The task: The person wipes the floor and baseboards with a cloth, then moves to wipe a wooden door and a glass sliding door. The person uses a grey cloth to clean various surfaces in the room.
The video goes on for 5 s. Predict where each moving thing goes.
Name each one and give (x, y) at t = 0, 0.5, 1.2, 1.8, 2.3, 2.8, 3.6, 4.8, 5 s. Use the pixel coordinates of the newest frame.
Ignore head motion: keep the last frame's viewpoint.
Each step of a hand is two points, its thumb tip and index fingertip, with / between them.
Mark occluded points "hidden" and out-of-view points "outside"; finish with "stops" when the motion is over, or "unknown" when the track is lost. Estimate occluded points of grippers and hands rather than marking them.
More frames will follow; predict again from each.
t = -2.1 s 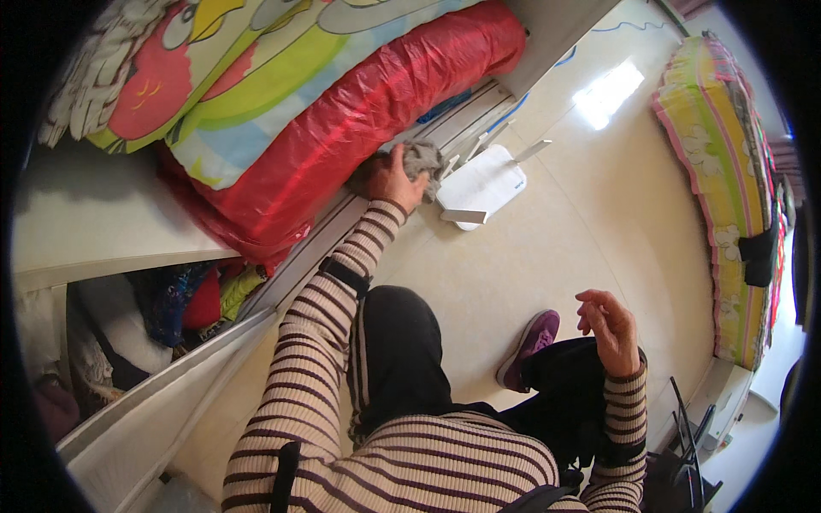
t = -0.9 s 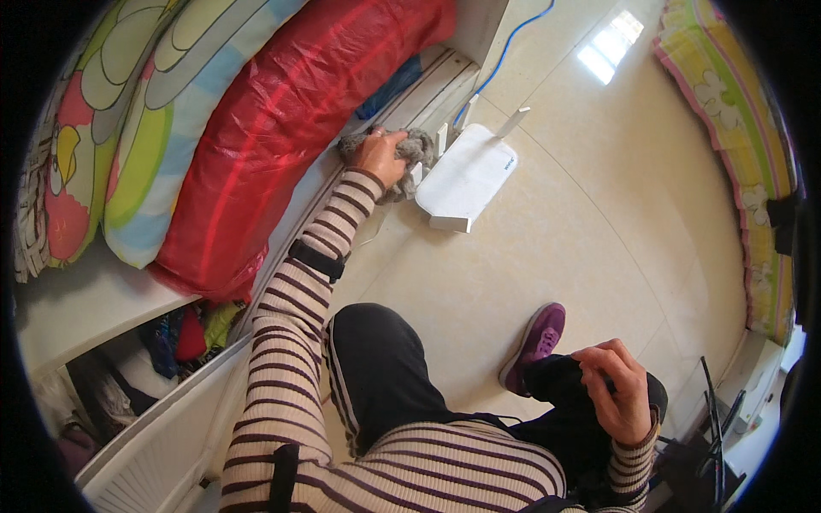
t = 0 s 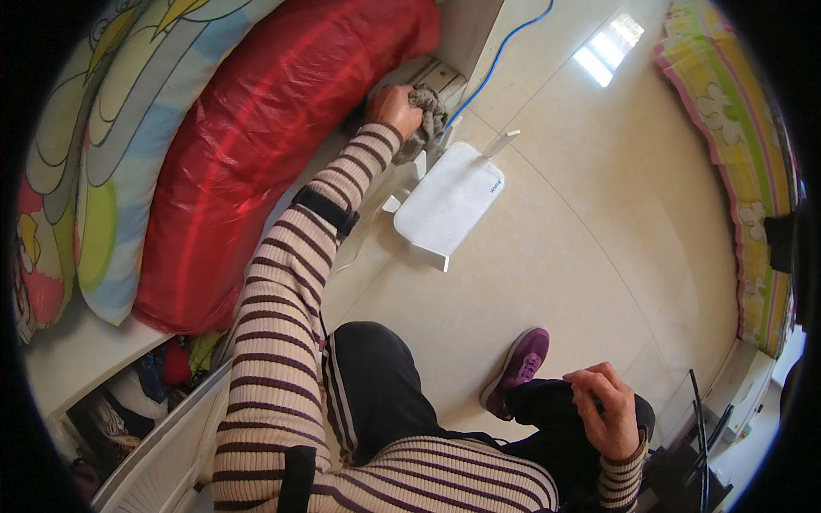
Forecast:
grey cloth: (423, 118) (449, 89) (428, 119) (372, 171) (301, 272) (349, 188) (269, 340) (252, 405) (260, 409)
white sliding wardrobe door with glass band: (167, 464) (167, 464) (167, 464) (167, 464) (167, 464) (167, 464) (167, 464) (159, 481) (156, 476)
left hand: (416, 107)/(411, 90) (437, 74)/(426, 65) (423, 106)/(431, 96) (356, 167)/(355, 150) (289, 276)/(279, 252) (362, 193)/(361, 178) (263, 349)/(245, 336) (235, 415)/(215, 395) (242, 415)/(217, 390)
right hand: (581, 393)/(573, 380) (591, 370)/(582, 358) (591, 388)/(584, 373) (568, 370)/(556, 359) (559, 343)/(547, 330) (547, 324)/(532, 315) (492, 349)/(477, 344) (480, 355)/(464, 352) (491, 369)/(475, 364)

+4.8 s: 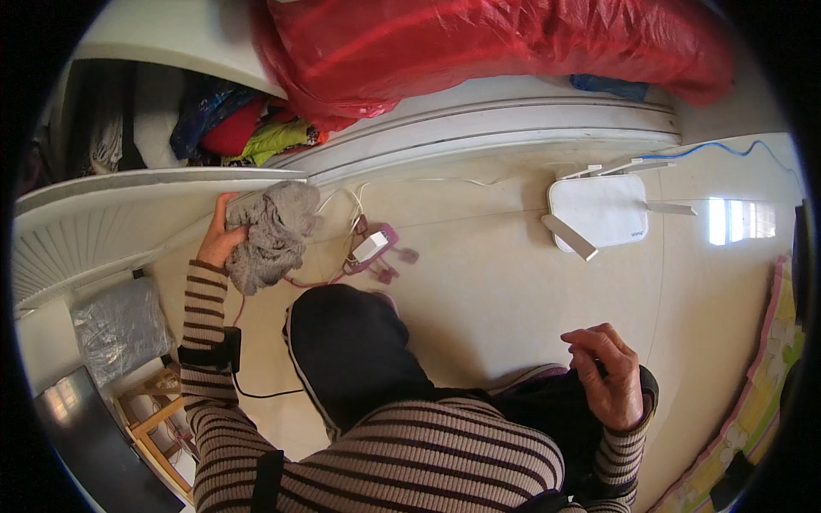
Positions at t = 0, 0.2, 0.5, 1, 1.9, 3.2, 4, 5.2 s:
grey cloth: (272, 231) (281, 240) (308, 246) (399, 240) (282, 443) outside (241, 501) (229, 500)
white sliding wardrobe door with glass band: (103, 237) (104, 224) (81, 203) hidden hidden hidden hidden hidden
left hand: (246, 227)/(243, 193) (256, 232)/(252, 187) (289, 233)/(288, 169) (395, 219)/(396, 133) (277, 438)/(307, 393) outside (225, 501)/(233, 488) (219, 501)/(229, 496)
right hand: (582, 353)/(573, 340) (580, 372)/(571, 358) (580, 423)/(574, 409) (528, 478)/(520, 465) outside unknown

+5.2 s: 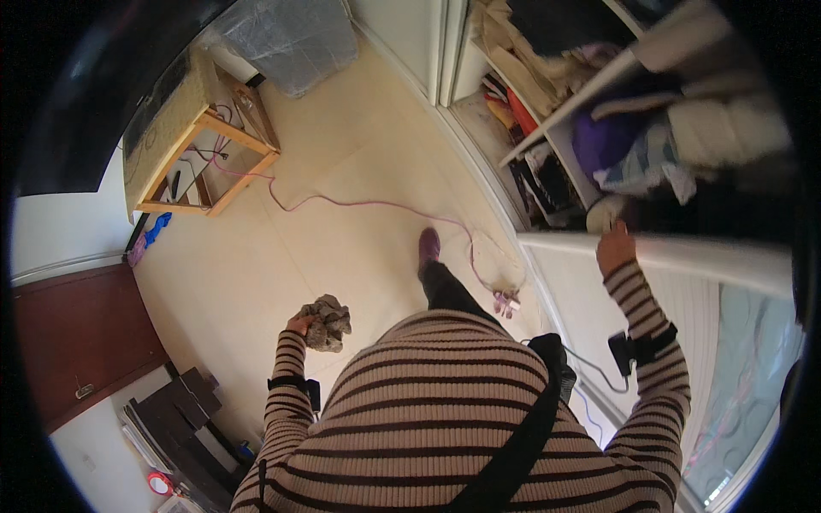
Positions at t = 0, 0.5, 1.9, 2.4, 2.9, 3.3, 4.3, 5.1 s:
grey cloth: (326, 322) (316, 307) (294, 301) (295, 319) (293, 300) (286, 272) (283, 219) (288, 239)
white sliding wardrobe door with glass band: (699, 346) (744, 391) stops
white sliding wardrobe door with glass band: (404, 36) (404, 36) hidden hidden hidden hidden outside outside
left hand: (316, 316)/(314, 313) (304, 296)/(302, 295) (284, 292)/(288, 289) (293, 297)/(296, 293) (293, 280)/(295, 276) (276, 259)/(277, 256) (276, 211)/(271, 209) (277, 229)/(271, 233)
right hand: (604, 243)/(608, 243) (560, 208)/(572, 214) unknown

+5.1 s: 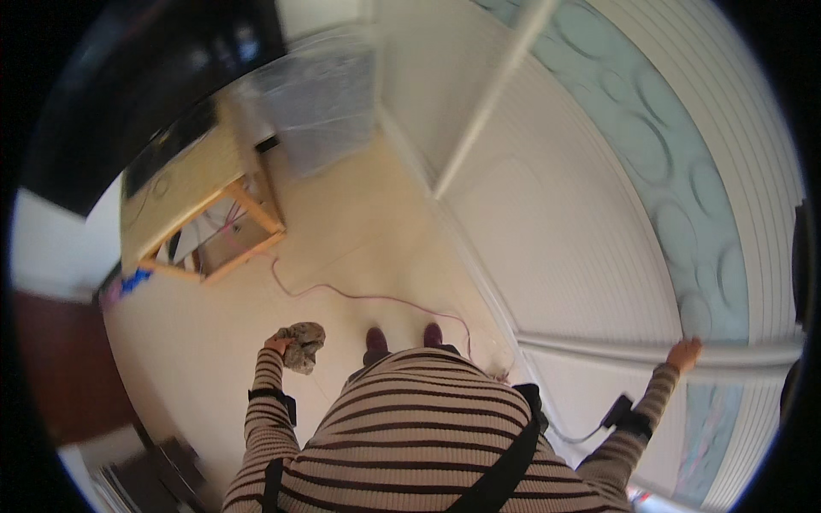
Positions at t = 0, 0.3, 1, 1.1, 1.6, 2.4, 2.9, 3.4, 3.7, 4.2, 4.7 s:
grey cloth: (301, 345) (289, 346) (233, 400) (236, 399) (238, 404) (271, 405) (253, 413) (181, 401) (185, 413) (185, 372) (121, 361)
white sliding wardrobe door with glass band: (629, 192) (203, 397) stops
left hand: (294, 335)/(280, 334) (280, 337)/(275, 338) (227, 417)/(225, 404) (227, 413)/(228, 401) (237, 419)/(241, 411) (270, 403)/(273, 405) (243, 417)/(249, 417) (182, 409)/(187, 409) (182, 418)/(181, 416) (185, 386)/(185, 382) (115, 362)/(122, 367)
right hand: (688, 337)/(693, 332) (582, 242)/(579, 238) (358, 204)/(357, 206) (342, 199)/(341, 201) (234, 231)/(236, 230) (143, 252)/(147, 253) (113, 275)/(116, 277) (102, 299)/(106, 300) (91, 297)/(95, 300) (69, 272)/(71, 274) (59, 262)/(60, 263)

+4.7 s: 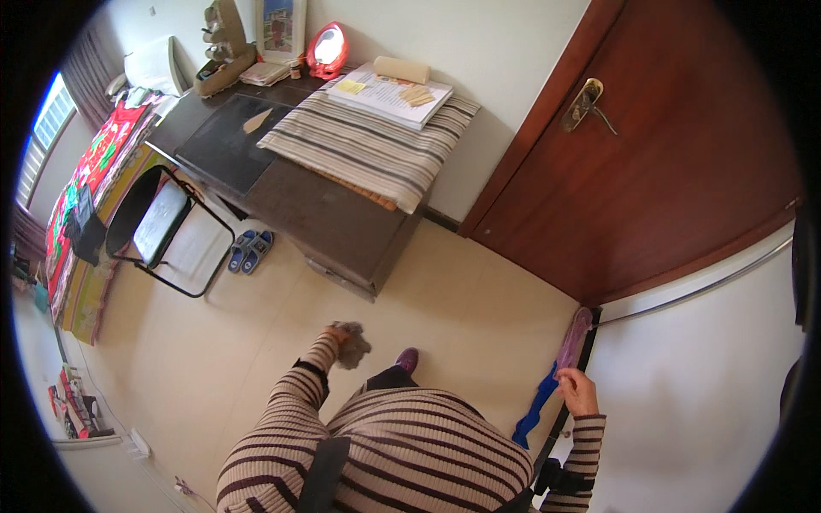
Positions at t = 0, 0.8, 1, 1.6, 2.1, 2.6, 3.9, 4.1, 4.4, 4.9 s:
grey cloth: (349, 344) (492, 226) (495, 216) (496, 193) (483, 203) (484, 226) (563, 238) (574, 217) (587, 222) (615, 231)
red-brown wooden door: (654, 160) (654, 160) (634, 155) (647, 168) (656, 183) (673, 292) (673, 389) (665, 401) (663, 407) (649, 407)
left hand: (356, 331)/(349, 326) (491, 216)/(488, 204) (492, 205)/(486, 194) (498, 181)/(495, 172) (485, 191)/(488, 180) (485, 214)/(490, 204) (568, 228)/(570, 230) (578, 210)/(580, 211) (591, 215)/(592, 219) (621, 226)/(619, 231)
right hand: (564, 378)/(561, 375) (602, 135)/(616, 117) (598, 125)/(604, 127) (593, 131)/(595, 135) (602, 163)/(603, 165) (646, 285)/(638, 288) (667, 502)/(670, 496) (662, 504)/(660, 502) (661, 509)/(660, 505) outside/(660, 508)

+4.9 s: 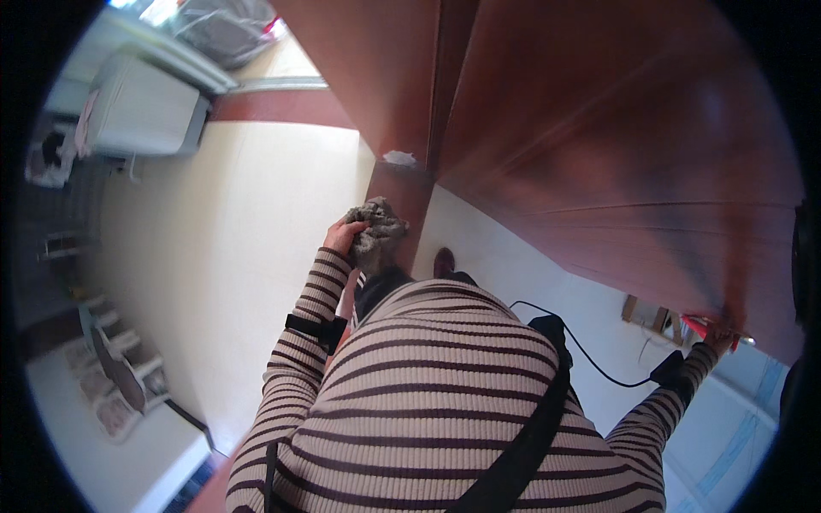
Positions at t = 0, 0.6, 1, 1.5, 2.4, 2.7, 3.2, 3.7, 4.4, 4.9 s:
grey cloth: (376, 235) (349, 162) (340, 175) (292, 198) (235, 156) (247, 163) (275, 177) (290, 186) (402, 184) (398, 190)
red-brown wooden door: (616, 154) (610, 236) (577, 282) (517, 316) (487, 327) (473, 355) (387, 312) stops
left hand: (364, 223)/(369, 215) (353, 145)/(357, 145) (348, 161)/(351, 165) (299, 181)/(304, 182) (238, 142)/(243, 145) (249, 146)/(251, 150) (280, 155)/(282, 168) (302, 165)/(302, 176) (389, 195)/(401, 180) (417, 185)/(429, 178)
right hand: (731, 326)/(728, 324) (675, 429)/(672, 427) (586, 495)/(587, 491) outside outside outside (216, 289)/(222, 292) (223, 312)/(224, 313) (275, 299)/(275, 297) (314, 300)/(314, 297)

